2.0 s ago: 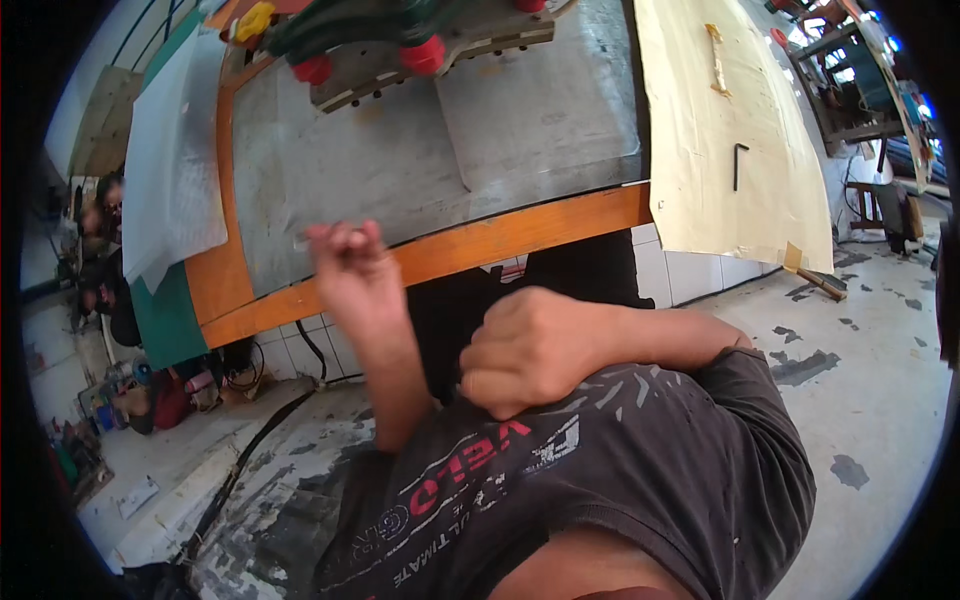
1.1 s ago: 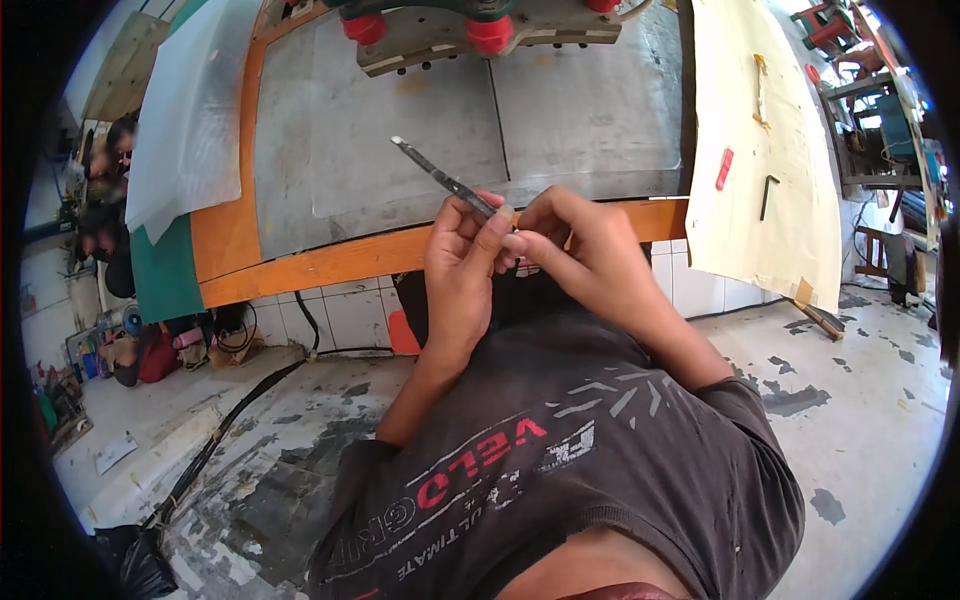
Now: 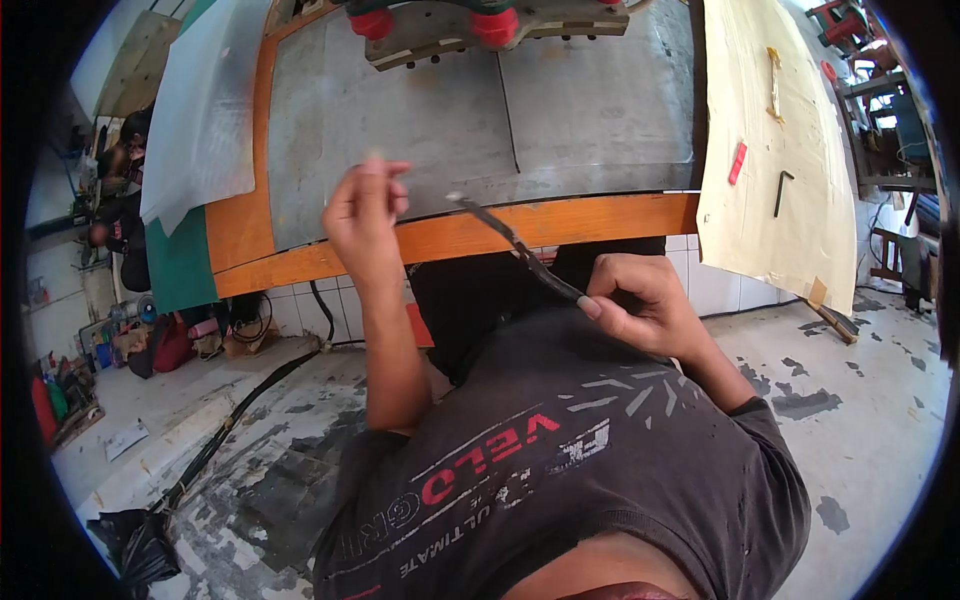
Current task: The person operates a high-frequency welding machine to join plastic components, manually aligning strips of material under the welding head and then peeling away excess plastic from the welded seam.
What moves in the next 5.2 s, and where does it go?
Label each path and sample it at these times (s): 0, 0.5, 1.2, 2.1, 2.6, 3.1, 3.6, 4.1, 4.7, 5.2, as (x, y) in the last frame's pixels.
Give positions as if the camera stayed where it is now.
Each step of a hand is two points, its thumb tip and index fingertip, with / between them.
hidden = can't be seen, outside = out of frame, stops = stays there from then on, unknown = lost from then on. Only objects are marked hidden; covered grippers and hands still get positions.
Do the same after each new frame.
thin black strip: (519, 247) (572, 198) (605, 214) (587, 128) (610, 120) (599, 96) (624, 99) (614, 98) stops
translucent plastic sheet: (499, 111) (488, 120) (413, 119) (385, 148) (390, 172) (386, 176) (405, 178) (373, 187) (340, 217) (310, 199)
left hand: (376, 158)/(397, 156) (467, 189)/(462, 144) (368, 154)/(349, 132) (342, 177)/(323, 163) (443, 227)/(427, 178) (303, 204)/(285, 208) (274, 185)/(250, 192) (292, 233)/(264, 241) (293, 264)/(267, 246) (291, 230)/(267, 207)
right hand: (584, 306)/(601, 304) (629, 257)/(638, 267) (659, 265)/(661, 285) (621, 173)/(626, 189) (642, 169)/(640, 194) (629, 152)/(630, 172) stops

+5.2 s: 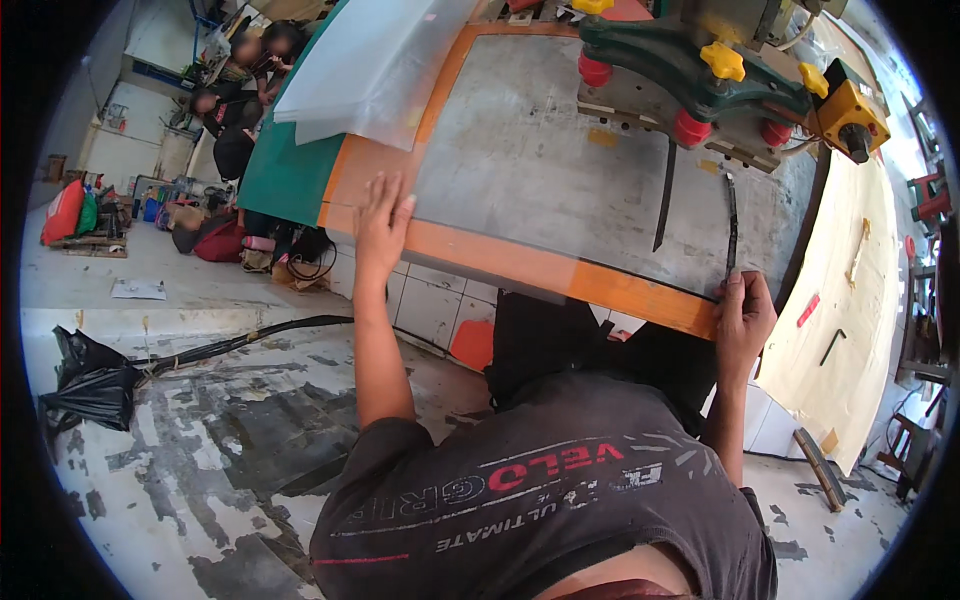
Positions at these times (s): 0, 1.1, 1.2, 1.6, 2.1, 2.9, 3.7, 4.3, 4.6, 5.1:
thin black strip: (734, 225) (691, 206) (675, 203) (667, 201) (668, 203) (680, 209) (661, 208) stops
translucent plastic sheet: (450, 187) (429, 156) (437, 175) stops
left hand: (416, 204)/(402, 173) (389, 163)/(379, 149) (498, 178)/(493, 154) (628, 230)/(642, 200) (635, 242)/(649, 214) (632, 241)/(652, 220) (639, 248)/(651, 207) (647, 256)/(652, 211) (646, 249)/(652, 210) (637, 238)/(650, 210)
right hand: (735, 274)/(727, 291) (674, 253)/(669, 273) (665, 252)/(662, 273) (661, 245)/(660, 266) (684, 254)/(684, 234) (692, 244)/(680, 198) (674, 234)/(667, 197) (678, 220)/(674, 187) (674, 217)/(674, 179) (675, 219)/(677, 188)

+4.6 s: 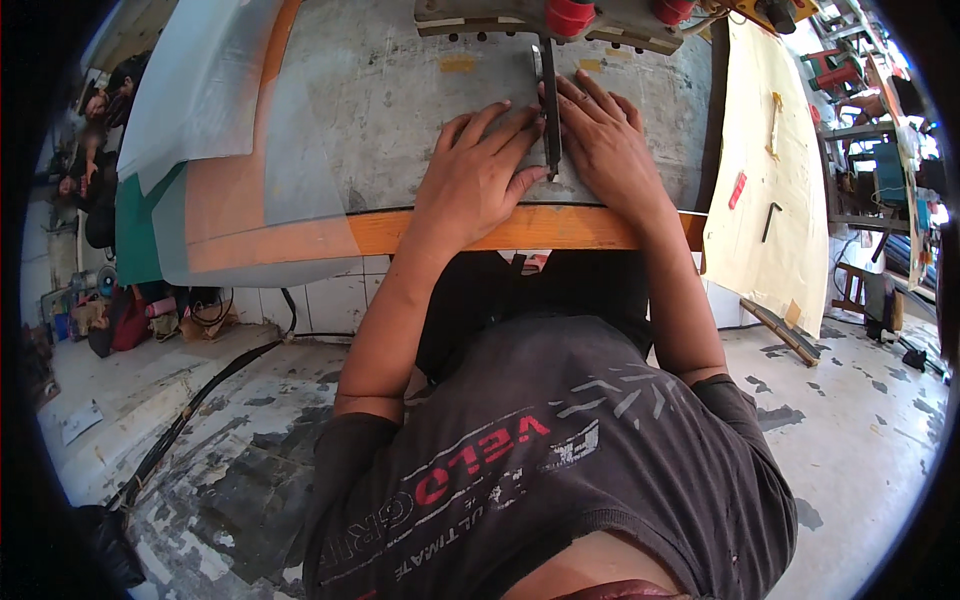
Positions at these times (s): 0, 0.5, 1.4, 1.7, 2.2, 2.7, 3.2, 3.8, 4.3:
left hand: (540, 170)/(535, 127) (526, 161)/(534, 127) (524, 157)/(532, 117) (516, 111)/(524, 71) (520, 98)/(527, 64) (523, 98)/(527, 62) stops
right hand: (563, 127)/(553, 88) (564, 129)/(558, 95) (573, 134)/(558, 104) (574, 150)/(560, 116) (579, 191)/(561, 155) (583, 201)/(564, 162) stops

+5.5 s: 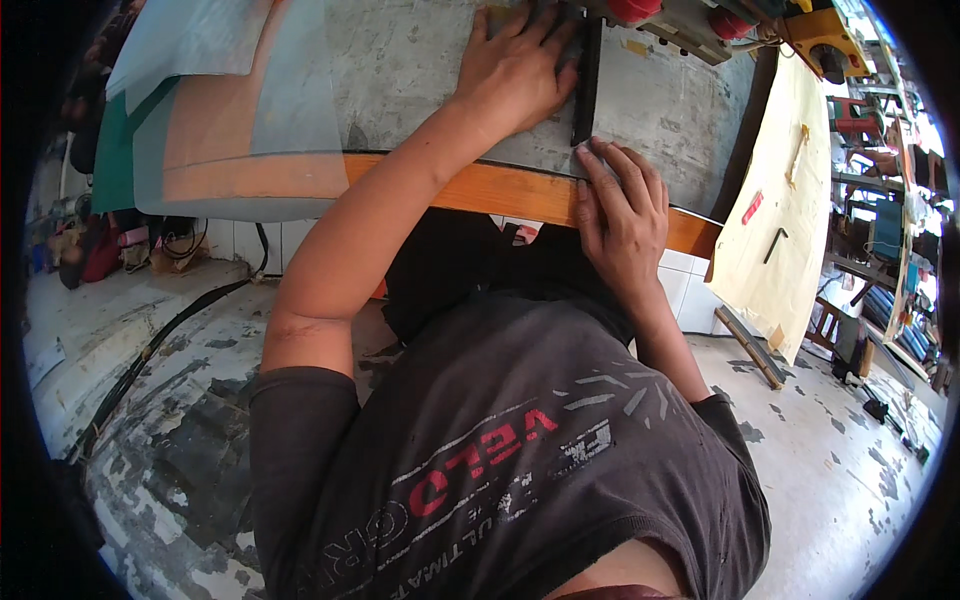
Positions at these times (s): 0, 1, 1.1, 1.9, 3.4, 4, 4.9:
left hand: (565, 64)/(576, 19) (562, 60)/(575, 21) (561, 59)/(573, 20) (549, 66)/(569, 25) (565, 72)/(576, 25) (567, 69)/(578, 21) (543, 81)/(553, 36)
right hand: (586, 190)/(586, 152) (591, 188)/(591, 148) (591, 188)/(591, 148) (598, 82)/(604, 38) (618, 73)/(607, 32) (617, 79)/(606, 35) (560, 148)/(563, 96)

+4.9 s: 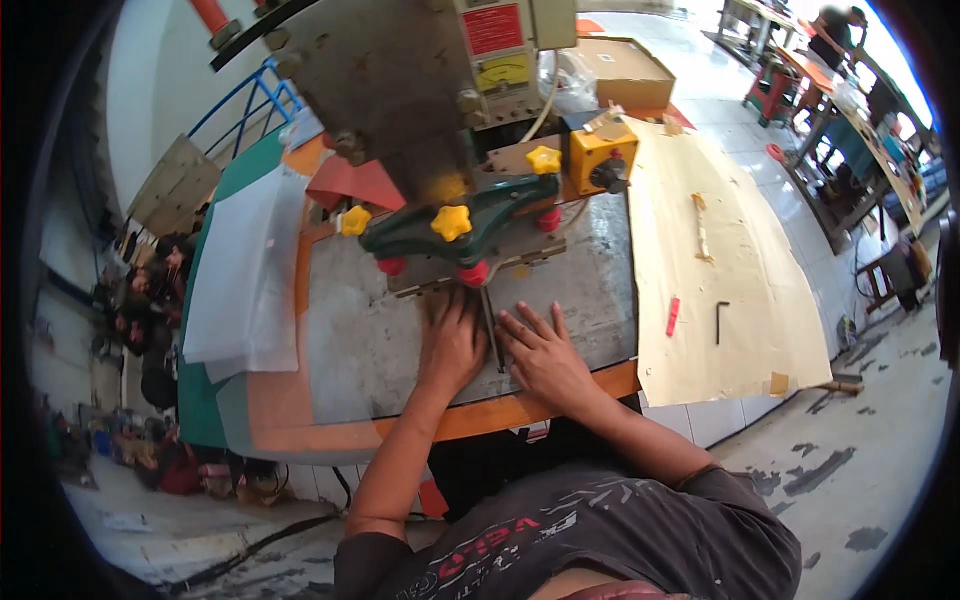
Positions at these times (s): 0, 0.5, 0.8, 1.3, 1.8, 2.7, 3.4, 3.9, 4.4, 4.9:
left hand: (481, 328)/(473, 291) (493, 366)/(488, 332) (502, 398)/(497, 366) (499, 408)/(501, 388) (494, 397)/(491, 363) (469, 351)/(466, 310) (480, 303)/(474, 269) (488, 300)/(478, 269) (490, 300)/(479, 267) (474, 297)/(475, 272)
right hand: (514, 368)/(497, 332) (519, 372)/(507, 352) (526, 390)/(511, 366) (539, 391)/(523, 379) (541, 386)/(519, 357) (504, 343)/(494, 308) (537, 388)/(513, 355) (543, 387)/(519, 369) (550, 386)/(527, 367) (546, 370)/(520, 335)

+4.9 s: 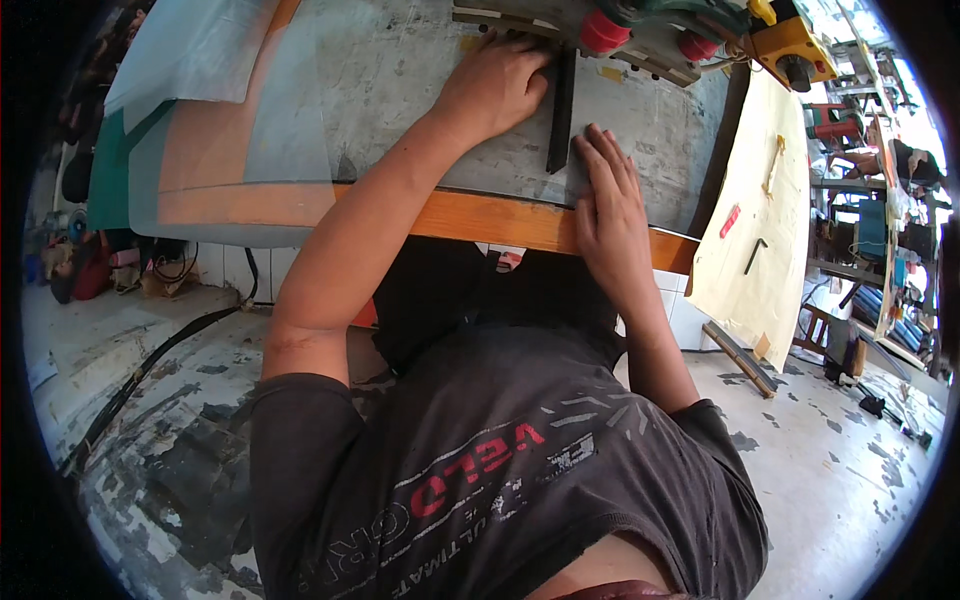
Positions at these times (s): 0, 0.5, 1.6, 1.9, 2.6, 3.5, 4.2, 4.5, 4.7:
thin strip with yellow taped ends: hidden hidden (778, 164) (792, 163) (660, 185) (671, 238) (663, 231) (663, 221) (670, 224)
left hand: (536, 73)/(550, 48) (526, 93)/(543, 63) (522, 95)/(535, 85) (515, 90)/(522, 88) (643, 151)/(637, 157) (661, 193)/(646, 214) (655, 192)/(645, 210) (644, 171)/(647, 196) (652, 175)/(653, 198)
right hand: (588, 197)/(582, 142) (576, 153)/(577, 104) (773, 158)/(778, 161) (792, 157)/(784, 154) (664, 196)/(674, 191) (705, 183)/(707, 188) (704, 176)/(696, 172) (687, 194)/(680, 178) (693, 185)/(687, 173)

